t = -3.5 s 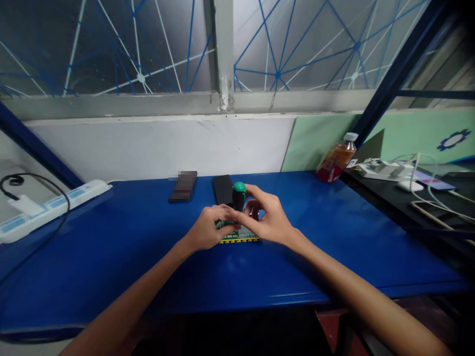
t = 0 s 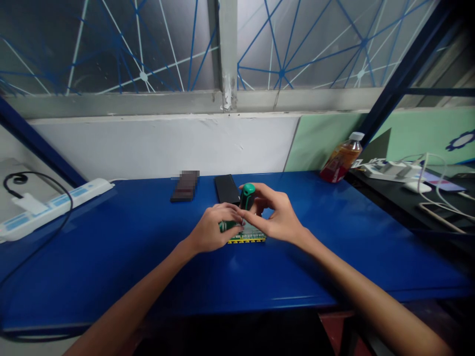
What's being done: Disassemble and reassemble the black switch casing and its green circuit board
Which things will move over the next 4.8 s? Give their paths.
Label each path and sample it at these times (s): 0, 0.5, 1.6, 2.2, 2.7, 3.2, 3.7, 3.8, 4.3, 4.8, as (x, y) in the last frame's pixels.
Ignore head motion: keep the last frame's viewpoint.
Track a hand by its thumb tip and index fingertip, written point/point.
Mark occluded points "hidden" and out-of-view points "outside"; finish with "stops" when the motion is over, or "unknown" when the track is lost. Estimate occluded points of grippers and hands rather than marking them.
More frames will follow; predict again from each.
green and black screwdriver: (247, 201) (246, 201) (282, 173) (278, 174) (267, 178) (267, 179) (264, 182) (267, 181) (267, 183) (262, 185)
left hand: (244, 228)/(247, 227) (245, 227)/(248, 230) (247, 243)/(251, 223) (250, 241)/(251, 224) (243, 221)/(242, 218) (243, 218)/(243, 224) (244, 219)/(243, 222) (248, 224)/(246, 218) (252, 245)/(252, 222) (253, 242)/(252, 223)
right hand: (243, 214)/(241, 191) (243, 215)/(241, 194) (275, 175)/(281, 168) (271, 177)/(278, 170) (260, 182)/(267, 179) (258, 184)/(265, 179) (255, 188)/(263, 182) (258, 187)/(266, 180) (261, 188)/(266, 181) (256, 193)/(262, 179)

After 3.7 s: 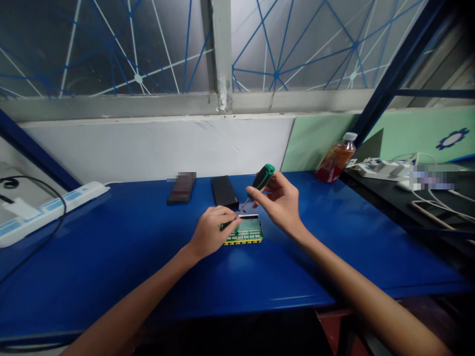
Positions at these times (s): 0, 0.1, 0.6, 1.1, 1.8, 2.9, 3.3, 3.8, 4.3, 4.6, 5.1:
left hand: (240, 220)/(239, 224) (244, 226)/(242, 219) (248, 246)/(248, 224) (249, 243)/(248, 224) (253, 210)/(257, 211) (252, 211)/(256, 213) (255, 214)/(255, 210) (252, 212)/(259, 214) (253, 212)/(259, 214) (255, 212)/(256, 212) (255, 213)/(255, 211)
right hand: (249, 189)/(258, 183) (252, 188)/(260, 181) (256, 189)/(261, 182) (252, 194)/(257, 180) (248, 198)/(254, 177) stops

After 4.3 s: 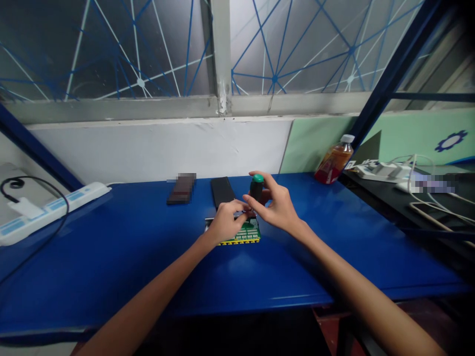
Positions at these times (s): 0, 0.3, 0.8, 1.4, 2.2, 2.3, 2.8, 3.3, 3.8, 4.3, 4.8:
green and black screwdriver: (255, 192) (255, 191) (252, 189) (252, 189) (252, 189) (253, 191) (255, 191) (256, 191) (272, 179) (268, 181) (266, 179)
left hand: (251, 213)/(256, 215) (253, 213)/(254, 212) (253, 213)/(253, 212) (251, 213)/(256, 212) (249, 211)/(253, 213) (250, 212)/(255, 212) (248, 212)/(258, 215) (249, 211)/(257, 214) (231, 193)/(240, 192) (235, 199)/(244, 198) (243, 214)/(244, 211)
right hand: (248, 199)/(250, 176) (247, 199)/(249, 177) (247, 198)/(250, 177) (248, 197)/(251, 177) (248, 197)/(251, 177) (248, 198)/(251, 176) (250, 196)/(251, 176) (249, 197)/(251, 182) (266, 178)/(272, 178) (260, 184)/(267, 183) (262, 176)/(266, 176)

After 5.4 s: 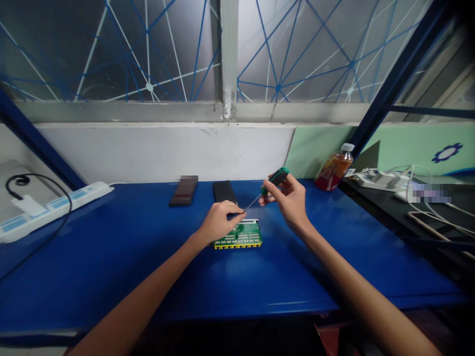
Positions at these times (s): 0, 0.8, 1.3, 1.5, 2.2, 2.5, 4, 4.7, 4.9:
green and black screwdriver: (271, 184) (265, 183) (232, 189) (232, 191) (227, 195) (225, 194) stops
left hand: (244, 214)/(247, 216) (243, 219)/(246, 210) (221, 218)/(225, 218) (221, 219)/(225, 220) (223, 223)/(224, 223) (223, 222)/(225, 223) (224, 222)/(223, 221) stops
right hand: (265, 182)/(271, 180) (260, 182)/(266, 177) (222, 195)/(231, 193) (223, 197)/(234, 196) (219, 205)/(227, 198) (224, 206)/(224, 187) (221, 209)/(224, 192) stops

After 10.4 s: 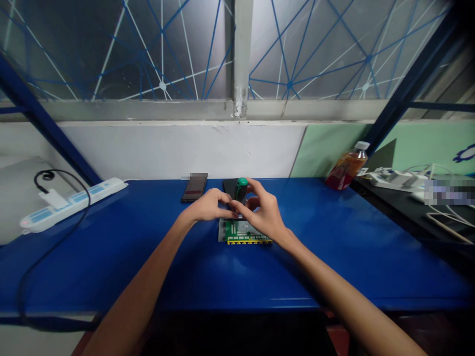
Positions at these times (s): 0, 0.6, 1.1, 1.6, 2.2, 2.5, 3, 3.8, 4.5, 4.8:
green and black screwdriver: (240, 194) (240, 193) (239, 192) (239, 192) (242, 192) (241, 195) (241, 195) (261, 177) (276, 202) (275, 204)
black switch base with green circuit board: (245, 230) (245, 230) (245, 230) (245, 230) (245, 230) (245, 230) (245, 230) (245, 230) (251, 221) (235, 196)
left hand: (237, 216)/(236, 215) (238, 216)/(236, 215) (237, 215)/(236, 216) (235, 215)/(237, 216) (237, 220)/(237, 218) (237, 219)/(234, 220) (236, 218)/(232, 222) (242, 222)/(244, 211) (261, 236)/(260, 214) (238, 182)/(242, 185)
right hand: (236, 203)/(241, 183) (238, 205)/(241, 182) (239, 204)/(241, 182) (238, 204)/(242, 182) (238, 203)/(241, 182) (233, 205)/(237, 191) (236, 206)/(237, 194) (254, 183)/(255, 181) (272, 202)/(274, 190) (272, 195)/(277, 184)

